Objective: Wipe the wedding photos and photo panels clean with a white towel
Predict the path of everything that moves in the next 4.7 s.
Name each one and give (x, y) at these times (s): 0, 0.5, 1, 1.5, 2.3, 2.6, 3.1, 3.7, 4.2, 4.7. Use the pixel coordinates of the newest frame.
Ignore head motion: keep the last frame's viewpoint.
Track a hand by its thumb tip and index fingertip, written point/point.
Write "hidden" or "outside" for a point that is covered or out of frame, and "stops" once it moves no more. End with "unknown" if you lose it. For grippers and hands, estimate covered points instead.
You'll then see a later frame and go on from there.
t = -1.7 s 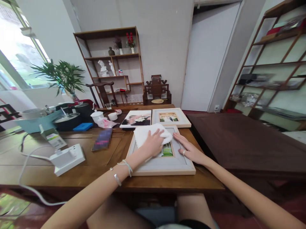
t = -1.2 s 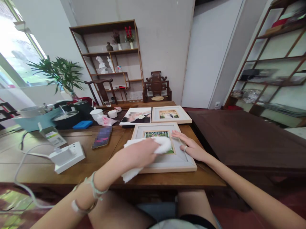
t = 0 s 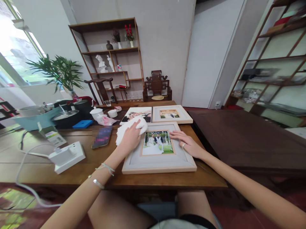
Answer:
white towel: (131, 130) (131, 143) (133, 126) (134, 141) (134, 131) (128, 165) (137, 125) (149, 161) (146, 125) (166, 159)
left hand: (137, 134)/(141, 131) (140, 154)/(145, 153) (135, 132)/(142, 131) (138, 152)/(144, 153) (141, 138)/(147, 137) (135, 180)/(145, 182) (142, 132)/(147, 130) (160, 177)/(162, 181) (153, 132)/(158, 127) (176, 176)/(179, 177)

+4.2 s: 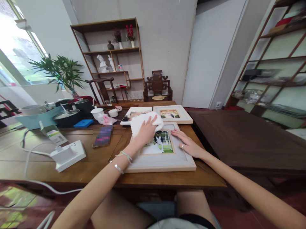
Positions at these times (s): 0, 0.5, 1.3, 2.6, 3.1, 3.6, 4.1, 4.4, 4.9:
white towel: (146, 125) (166, 159) (166, 124) (136, 124) (130, 150) (131, 135) (131, 144) (130, 156) (136, 126)
left hand: (153, 132)/(158, 127) (176, 175)/(178, 177) (170, 130)/(176, 130) (137, 130)/(141, 131) (132, 164)/(141, 162) (138, 137)/(142, 136) (137, 154)/(142, 156) (136, 168)/(145, 166) (138, 133)/(146, 133)

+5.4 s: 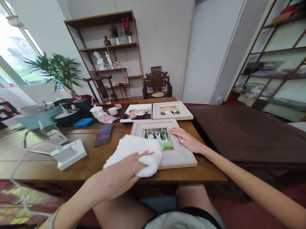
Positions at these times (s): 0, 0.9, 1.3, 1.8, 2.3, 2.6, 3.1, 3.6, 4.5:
white towel: (135, 155) (142, 141) (137, 142) (142, 128) (153, 147) (151, 124) (157, 143) (152, 143) (154, 123)
left hand: (137, 174)/(146, 176) (145, 154)/(150, 156) (142, 151)/(148, 149) (149, 137)/(153, 138) (160, 160)/(166, 160) (155, 132)/(162, 130) (166, 156)/(167, 157) (161, 155)/(164, 154) (160, 130)/(163, 130)

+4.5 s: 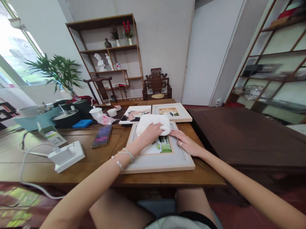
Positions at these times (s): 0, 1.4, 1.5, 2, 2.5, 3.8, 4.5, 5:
white towel: (153, 125) (130, 136) (132, 126) (135, 157) (133, 124) (143, 136) (150, 131) (164, 152)
left hand: (159, 132)/(162, 132) (134, 148)/(141, 147) (135, 134)/(142, 132) (143, 170)/(148, 173) (138, 130)/(142, 129) (153, 145)/(156, 147) (160, 138)/(163, 136) (176, 169)/(178, 167)

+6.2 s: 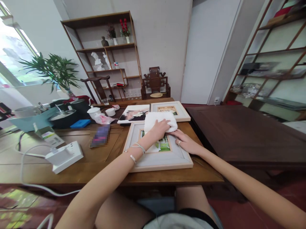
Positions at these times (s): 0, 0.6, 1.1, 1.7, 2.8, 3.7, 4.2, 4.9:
white towel: (160, 123) (129, 126) (135, 138) (134, 123) (136, 124) (140, 148) (144, 126) (151, 143)
left hand: (164, 129)/(169, 131) (133, 131)/(138, 130) (144, 147)/(148, 146) (141, 129)/(144, 128) (144, 129)/(145, 130) (153, 159)/(154, 159) (155, 132)/(155, 133) (164, 155)/(164, 152)

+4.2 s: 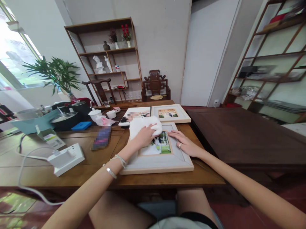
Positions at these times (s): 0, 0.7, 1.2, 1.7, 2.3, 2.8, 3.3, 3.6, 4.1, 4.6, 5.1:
white towel: (145, 128) (151, 145) (161, 125) (147, 136) (157, 145) (162, 124) (144, 132) (132, 137) (135, 141) (137, 130) (145, 157)
left hand: (156, 134)/(155, 135) (164, 156)/(165, 154) (172, 132)/(171, 133) (162, 144)/(158, 144) (169, 155)/(169, 152) (161, 130)/(170, 130) unknown

